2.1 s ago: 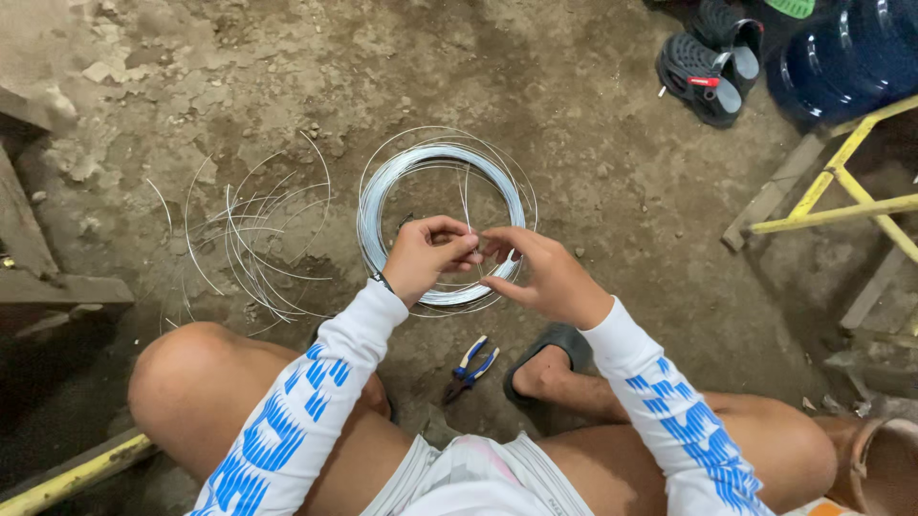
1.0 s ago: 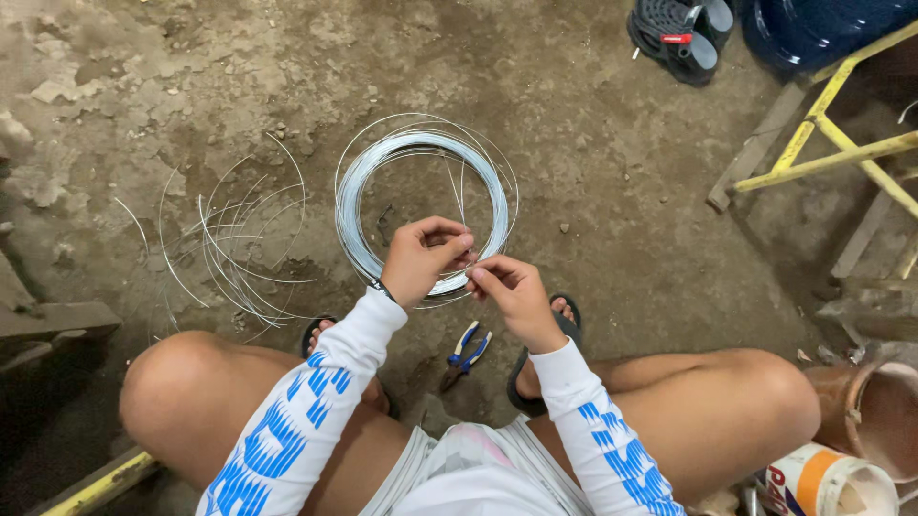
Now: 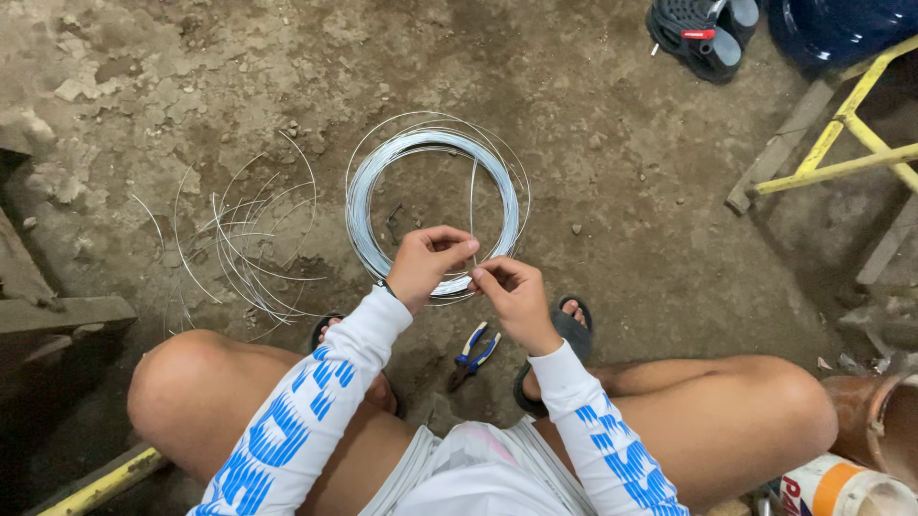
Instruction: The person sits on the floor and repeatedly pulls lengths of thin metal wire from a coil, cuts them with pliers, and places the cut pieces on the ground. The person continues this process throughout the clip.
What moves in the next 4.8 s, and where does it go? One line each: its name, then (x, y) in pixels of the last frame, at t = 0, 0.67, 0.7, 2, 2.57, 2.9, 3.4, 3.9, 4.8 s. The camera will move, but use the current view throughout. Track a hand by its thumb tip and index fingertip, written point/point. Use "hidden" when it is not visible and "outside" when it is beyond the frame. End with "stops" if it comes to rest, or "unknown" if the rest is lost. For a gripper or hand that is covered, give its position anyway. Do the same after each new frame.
thin curved wire piece: (472, 222) (469, 227) (469, 227) (476, 236) (466, 235) (460, 235) (475, 239) (464, 237) (472, 245)
right hand: (479, 273)/(473, 274) (483, 269)/(467, 277) (482, 271)/(467, 277) (474, 280)/(471, 277) (466, 298)/(463, 298) (460, 315)/(460, 316) (473, 275)/(469, 270) (460, 293)/(459, 293) (462, 279)/(462, 274)

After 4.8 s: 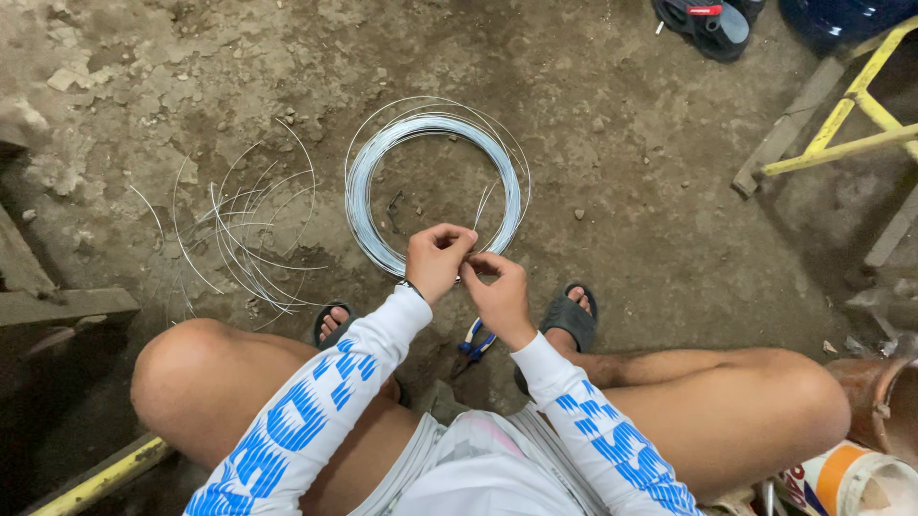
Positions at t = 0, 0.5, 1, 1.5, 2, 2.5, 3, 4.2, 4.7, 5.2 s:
thin curved wire piece: (473, 232) (468, 234) (457, 228) (456, 223) (453, 220) (451, 217) (455, 216) (465, 209) (453, 201) (459, 210)
left hand: (472, 234)/(472, 239) (467, 236)/(467, 238) (456, 227)/(450, 233) (457, 220)/(458, 229) (452, 213)/(458, 217) (449, 214)/(455, 219) (450, 214)/(459, 218) (461, 211)/(465, 215) (448, 206)/(452, 208) (455, 214)/(456, 218)
right hand: (463, 266)/(463, 261) (468, 265)/(463, 265) (456, 276)/(457, 274) (453, 279)/(452, 276) (448, 285)/(447, 281) (443, 286)/(443, 283) (443, 286)/(443, 283) (473, 249)/(465, 248) (471, 349)/(460, 343) (491, 348)/(479, 323)

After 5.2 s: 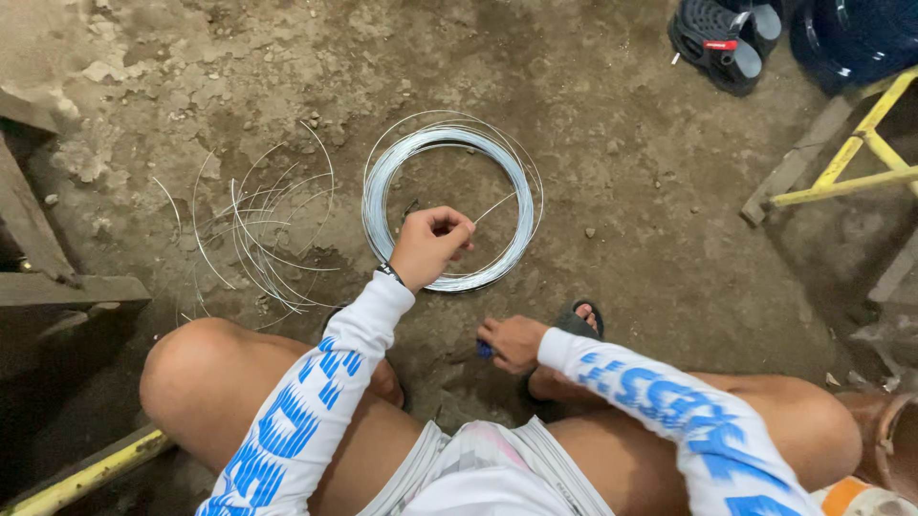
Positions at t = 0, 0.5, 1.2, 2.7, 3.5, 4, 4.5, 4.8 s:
blue-handled pliers: (485, 348) (506, 252) (499, 247) (496, 242) (500, 243) (515, 231) (517, 230) (506, 245)
left hand: (471, 227)/(472, 231) (461, 218)/(464, 223) (467, 227)/(470, 232) (478, 232)/(478, 239) (478, 234)/(482, 239) (481, 234)/(485, 238) (475, 231)/(479, 235) (443, 207)/(444, 217)
right hand: (496, 362)/(485, 336) (516, 271)/(495, 258) (508, 266)/(492, 246) (502, 260)/(488, 239) (492, 255)/(498, 245) (506, 240)/(511, 236) (507, 240)/(514, 237) (497, 256)/(504, 249)

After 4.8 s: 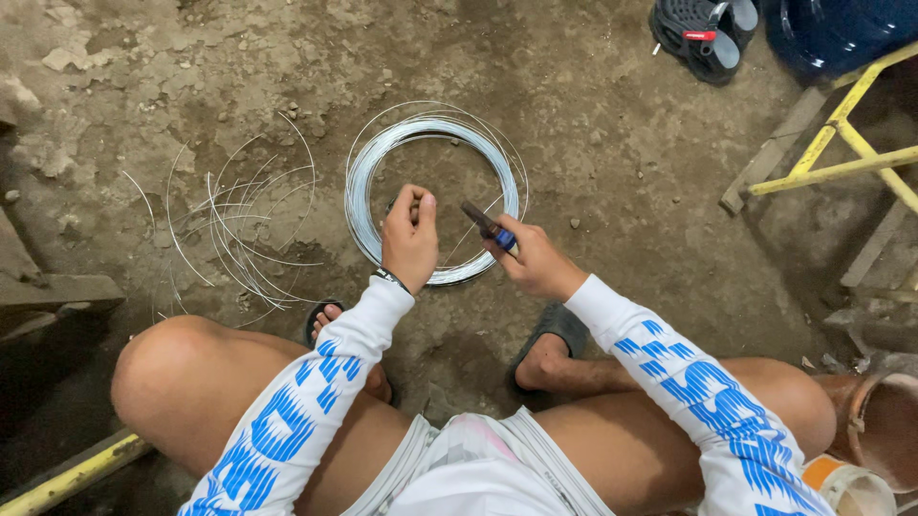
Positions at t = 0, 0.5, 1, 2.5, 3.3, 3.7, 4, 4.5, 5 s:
blue-handled pliers: (495, 232) (488, 244) (482, 249) (498, 254) (632, 108) (229, 49) (121, 93) (467, 320) (449, 354)
thin curved wire piece: (470, 229) (474, 224) (471, 223) (456, 192) stops
thin curved wire piece: hidden hidden hidden (465, 265) (582, 182) (205, 108) (100, 160) hidden hidden
left hand: (430, 198)/(431, 208) (476, 234)/(477, 223) (467, 233)/(469, 239) (448, 215)/(451, 221) (451, 211)/(453, 216) (457, 217)/(461, 213) (467, 222)/(465, 215) (457, 199)/(457, 197) (448, 206)/(448, 201)
right hand: (485, 247)/(492, 240) (492, 261)/(484, 239) (494, 266)/(496, 247) (474, 271)/(474, 258) (592, 152)/(609, 123) (177, 85)/(195, 72) (102, 119)/(131, 100) (496, 334)/(485, 326) (474, 243)/(486, 242)

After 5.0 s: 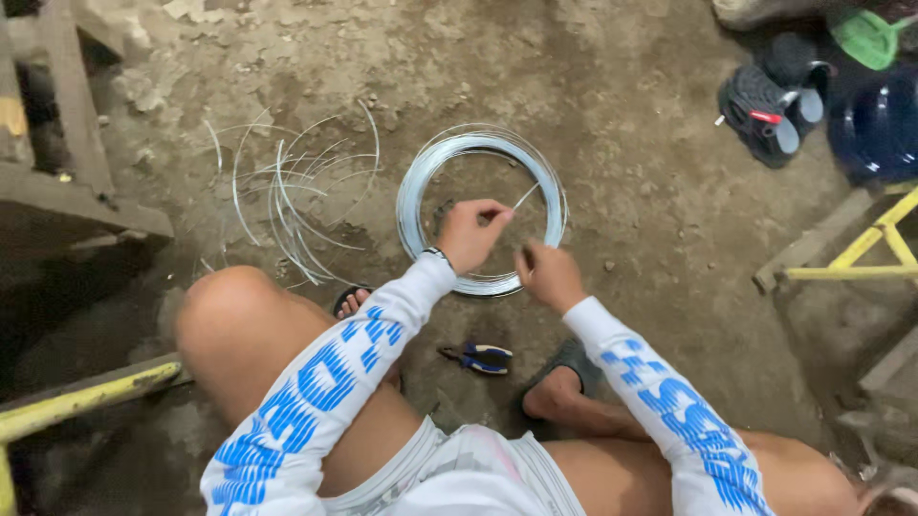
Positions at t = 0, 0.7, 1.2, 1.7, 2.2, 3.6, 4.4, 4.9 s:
thin curved wire piece: (521, 202) (424, 199) (475, 159) (458, 155) (488, 159) (459, 137) (487, 143) (503, 148)
left hand: (509, 215)/(508, 212) (424, 149)/(446, 160) (435, 143)/(475, 142) (413, 129)/(462, 128) (512, 190)/(516, 181) (463, 144)/(469, 138) (504, 163)/(508, 153) (467, 137)/(469, 128)
right hand: (518, 257)/(528, 259) (596, 200)/(582, 197) (522, 216)/(512, 212) (521, 223)/(509, 223) (532, 213)/(517, 210) (531, 223)/(519, 213) (541, 187)/(537, 184) (556, 193)/(556, 189)

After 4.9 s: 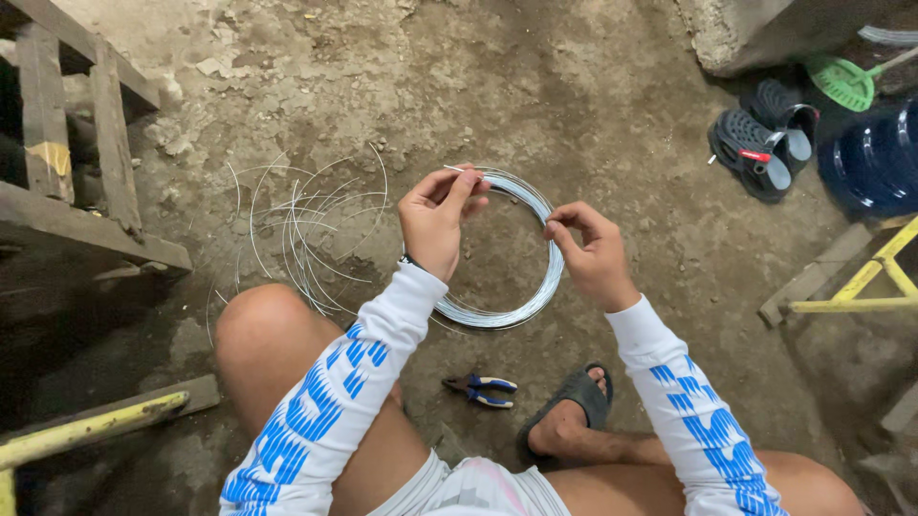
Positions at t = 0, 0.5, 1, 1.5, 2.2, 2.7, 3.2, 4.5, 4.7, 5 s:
thin curved wire piece: (502, 185) (489, 188) (483, 193) (480, 191) (479, 191) (441, 180) (451, 165) (446, 169) (443, 173) (454, 185)
left hand: (469, 174)/(472, 168) (457, 173)/(432, 155) (447, 169)/(427, 155) (443, 168)/(420, 151) (509, 227)/(506, 224) (459, 197)/(462, 200) (449, 163)/(451, 167) (430, 149)/(434, 152) (423, 151)/(425, 153) (420, 154)/(421, 160)
right hand: (551, 225)/(550, 222) (535, 236)/(534, 233) (532, 246)/(526, 241) (530, 249)/(522, 251) (514, 228)/(506, 229) (485, 213)/(478, 216) (493, 217)/(487, 221) (501, 259)/(495, 262) stops

